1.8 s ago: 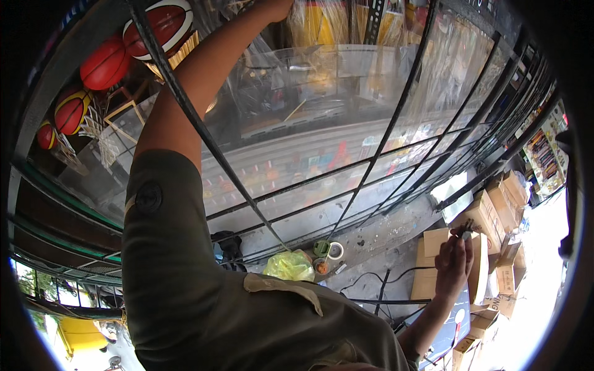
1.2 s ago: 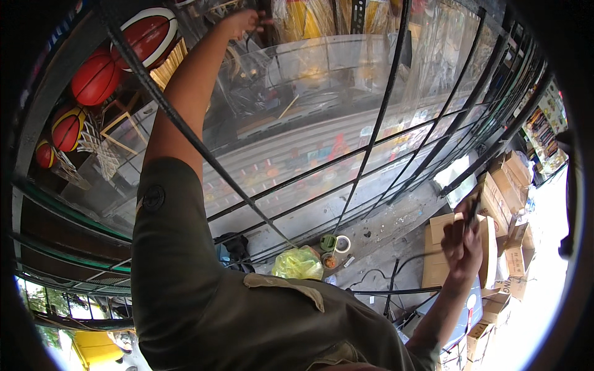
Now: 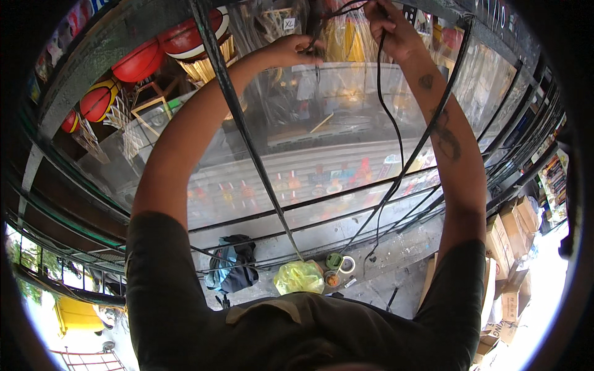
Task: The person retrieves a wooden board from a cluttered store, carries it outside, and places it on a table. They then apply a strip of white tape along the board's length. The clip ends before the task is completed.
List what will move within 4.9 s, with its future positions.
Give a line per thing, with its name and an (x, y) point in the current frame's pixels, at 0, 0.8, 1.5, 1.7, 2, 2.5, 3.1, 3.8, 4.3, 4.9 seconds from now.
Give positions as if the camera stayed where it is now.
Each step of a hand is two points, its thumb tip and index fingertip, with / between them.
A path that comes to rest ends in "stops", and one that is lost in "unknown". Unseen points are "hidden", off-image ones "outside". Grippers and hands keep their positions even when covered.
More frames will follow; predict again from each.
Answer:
black plug with cord: (379, 9) (329, 30) (330, 8) (357, 7) (400, 68) (433, 134) (412, 127) (393, 125) (381, 149) (383, 131)
beige and black power strip: (314, 30) (299, 34) (287, 39) (298, 33) (304, 97) (347, 118) (384, 122) (373, 125) (358, 157) (361, 129)
left hand: (317, 48)/(315, 41) outside (296, 56)/(263, 32) (316, 41)/(276, 22) (338, 85)/(321, 82) (372, 95)/(400, 111) (412, 100)/(432, 108) (411, 104)/(426, 117) (347, 129)/(354, 154) (240, 108)/(242, 113)
right hand: (382, 3)/(376, 7) (315, 35)/(325, 43) outside outside (387, 53)/(383, 74) (445, 149)/(443, 146) (424, 139)/(420, 137) (411, 138)/(401, 137) (407, 176)/(409, 157) (310, 355)/(312, 350)

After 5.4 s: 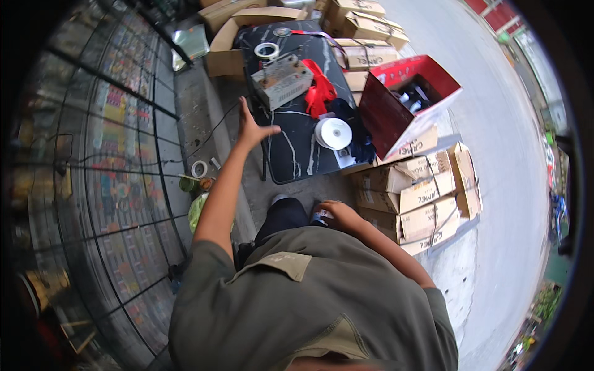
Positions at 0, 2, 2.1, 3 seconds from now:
left hand: (280, 128)/(240, 95) (395, 191)/(381, 189) (403, 200)/(393, 196) (416, 229)/(412, 226)
right hand: (323, 219)/(318, 212) (358, 294)/(352, 291) (360, 294)/(352, 290) (408, 317)/(410, 313)

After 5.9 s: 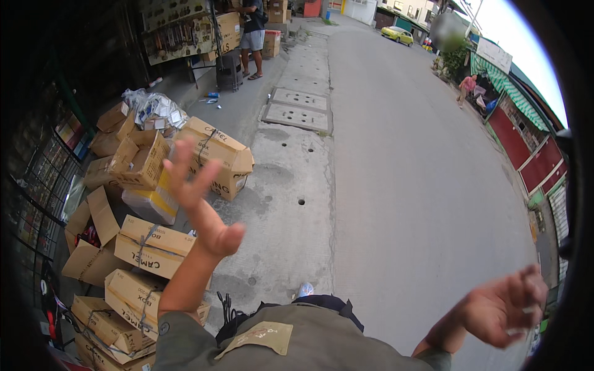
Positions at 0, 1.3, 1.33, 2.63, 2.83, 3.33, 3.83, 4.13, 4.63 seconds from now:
left hand: (217, 258)/(172, 176) (212, 133)/(211, 138) (208, 129)/(206, 134) (114, 30)/(116, 30) (101, 30)/(103, 29) (87, 34)/(88, 34) (74, 49)/(77, 48) (68, 55)/(71, 55) (65, 67)/(65, 68)

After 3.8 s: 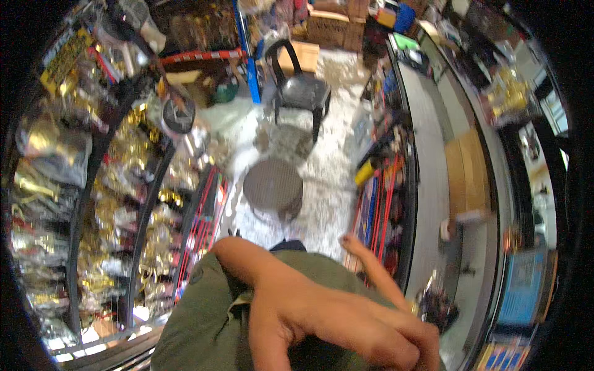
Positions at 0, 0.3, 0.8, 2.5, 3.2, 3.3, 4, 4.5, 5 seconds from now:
left hand: outside (358, 46)/(397, 84) (353, 33)/(355, 35) (183, 59)/(181, 61) (158, 77)/(159, 79) (159, 78)/(161, 80) (155, 122)/(156, 130) (156, 132)/(158, 134) (141, 130)/(148, 130)
right hand: (338, 243)/(338, 239) (356, 204)/(355, 202) (339, 145)/(337, 147) (196, 85)/(199, 87) (175, 93)/(177, 95) (173, 95)/(175, 96) (137, 133)/(135, 141) (129, 135)/(128, 140) (117, 140)/(117, 146)

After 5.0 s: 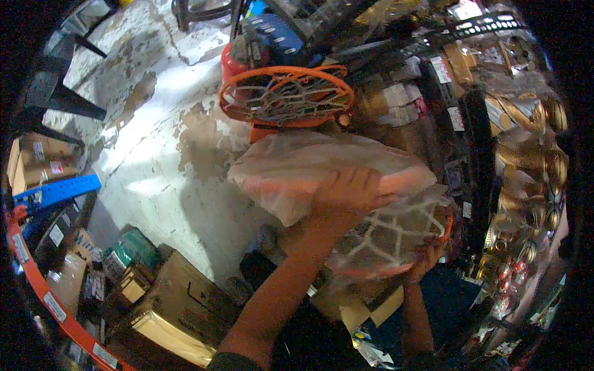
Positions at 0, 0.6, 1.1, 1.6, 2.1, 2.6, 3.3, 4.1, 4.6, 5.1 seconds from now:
plastic-wrapped orange basketball hoop: (327, 176) (328, 183) (321, 149) (319, 151) (334, 147) (335, 148) (338, 153) (326, 150) (543, 268) hidden
plastic-wrapped orange basketball hoop: (390, 234) (359, 234) (359, 234) (359, 234) (359, 234) (359, 234) (359, 234) (359, 234) (359, 234) hidden
wooden board: (135, 282) (135, 282) (135, 282) (135, 282) (135, 282) (135, 282) (137, 289) (127, 293) hidden hidden
left hand: (392, 199)/(366, 181) (384, 206)/(374, 202) (387, 153)/(381, 150) (392, 154)/(384, 150) (157, 247)/(146, 241) (160, 285)/(139, 281) (148, 285)/(134, 279) (150, 305)/(141, 291) unknown
right hand: (428, 250)/(427, 238) (399, 191)/(393, 187) (394, 144)/(394, 141) (398, 141)/(401, 138) (394, 142)/(404, 130) (408, 138)/(411, 128) (418, 146)/(421, 135) (382, 144)/(386, 134) unknown

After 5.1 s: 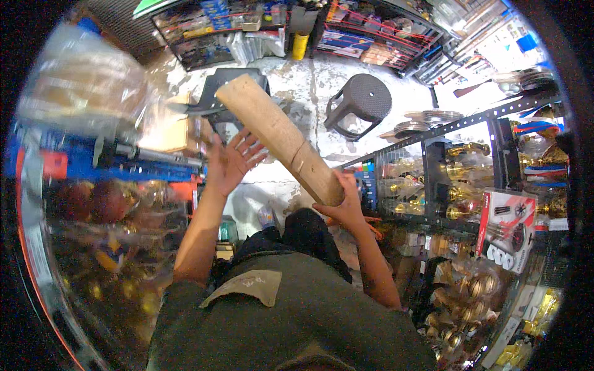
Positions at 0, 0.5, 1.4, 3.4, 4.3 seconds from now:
wooden board: (280, 139) (337, 4) outside (485, 103) (516, 111)
left hand: (217, 135)/(252, 129) (322, 42)/(323, 41) outside (481, 79)/(479, 82) (504, 80)/(507, 81)
right hand: (315, 206)/(333, 169) (364, 69)/(322, 74) (389, 2)/outside (470, 107)/(470, 117) (505, 111)/(506, 123)

